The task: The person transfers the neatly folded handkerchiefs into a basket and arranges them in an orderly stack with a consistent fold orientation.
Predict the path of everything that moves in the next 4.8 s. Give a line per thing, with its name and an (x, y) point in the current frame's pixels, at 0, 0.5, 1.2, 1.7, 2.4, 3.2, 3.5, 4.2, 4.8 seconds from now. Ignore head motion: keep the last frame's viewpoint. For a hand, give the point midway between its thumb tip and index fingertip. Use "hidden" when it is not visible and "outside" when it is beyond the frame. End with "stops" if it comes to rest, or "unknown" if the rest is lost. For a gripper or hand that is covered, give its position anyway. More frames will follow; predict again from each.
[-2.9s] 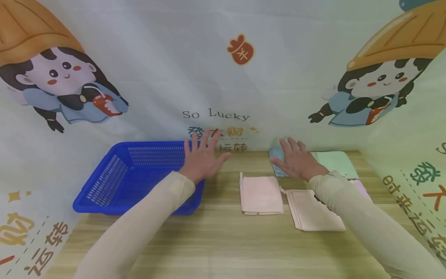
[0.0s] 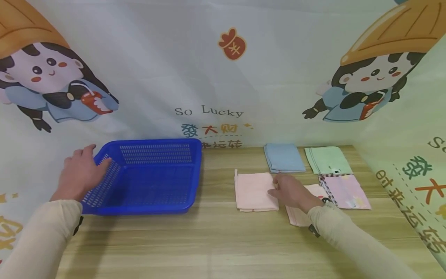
left hand: (105, 150) (95, 162) (89, 167) stops
right hand: (263, 183) (264, 190) (264, 186) (264, 186) (262, 188) (260, 184) (261, 189) (257, 182) (254, 179)

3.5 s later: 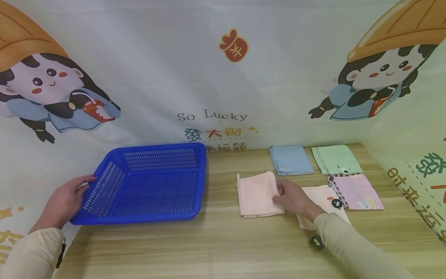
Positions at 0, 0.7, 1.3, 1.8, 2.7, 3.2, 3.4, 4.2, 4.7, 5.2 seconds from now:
plain pink folded handkerchief: (260, 195) (259, 193) (258, 191) (255, 186) (247, 168) (241, 164) (240, 163) (233, 158) (229, 156) (225, 156)
right hand: (268, 192) (264, 184) (261, 181) (259, 177) (253, 163) (248, 159) (246, 158) (241, 154) (237, 152) (233, 152)

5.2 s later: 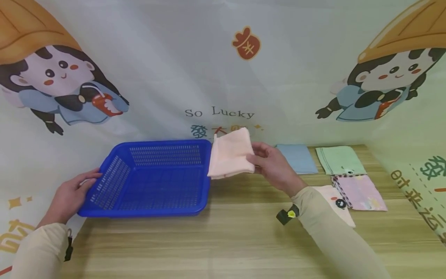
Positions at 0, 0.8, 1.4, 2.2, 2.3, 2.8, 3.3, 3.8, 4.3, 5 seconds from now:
plain pink folded handkerchief: (231, 153) (219, 152) (202, 150) (188, 149) (186, 148) (179, 149) (175, 152) (170, 153) (167, 155) (170, 158)
right hand: (239, 150) (227, 147) (211, 145) (199, 142) (197, 141) (191, 142) (187, 143) (181, 143) (178, 146) (176, 151)

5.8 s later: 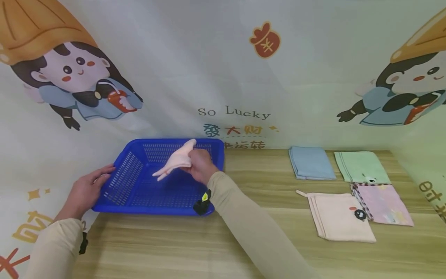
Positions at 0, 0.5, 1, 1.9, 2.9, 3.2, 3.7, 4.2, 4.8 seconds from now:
plain pink folded handkerchief: (178, 160) (176, 158) (174, 159) (174, 162) (178, 172) (179, 173) (183, 176) (181, 178) (184, 179)
right hand: (184, 152) (183, 152) (183, 150) (182, 154) (186, 165) (188, 163) (189, 163) (186, 162) (185, 158)

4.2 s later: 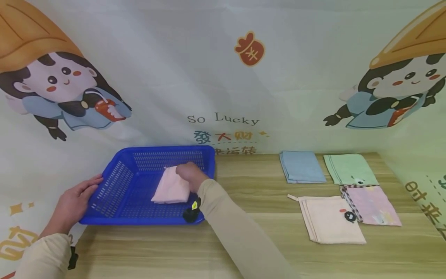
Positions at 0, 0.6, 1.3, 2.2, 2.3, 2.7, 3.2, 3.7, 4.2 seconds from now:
right hand: (177, 169) (176, 165) (171, 163) (187, 168) (191, 167) (201, 161) (207, 165) (222, 166) (235, 165)

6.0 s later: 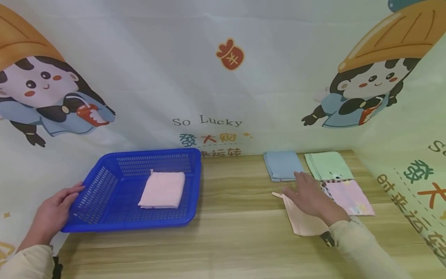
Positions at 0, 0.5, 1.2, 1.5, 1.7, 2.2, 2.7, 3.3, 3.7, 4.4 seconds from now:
pink folded handkerchief with black cartoon patch: (312, 214) (312, 214) (313, 213) (310, 213) (307, 212) (306, 213) (304, 214) (304, 212) (301, 210) (296, 203)
right hand: (279, 176) (290, 185) (303, 192) (300, 195) (300, 199) (304, 203) (307, 202) (305, 201) (303, 199) (297, 191)

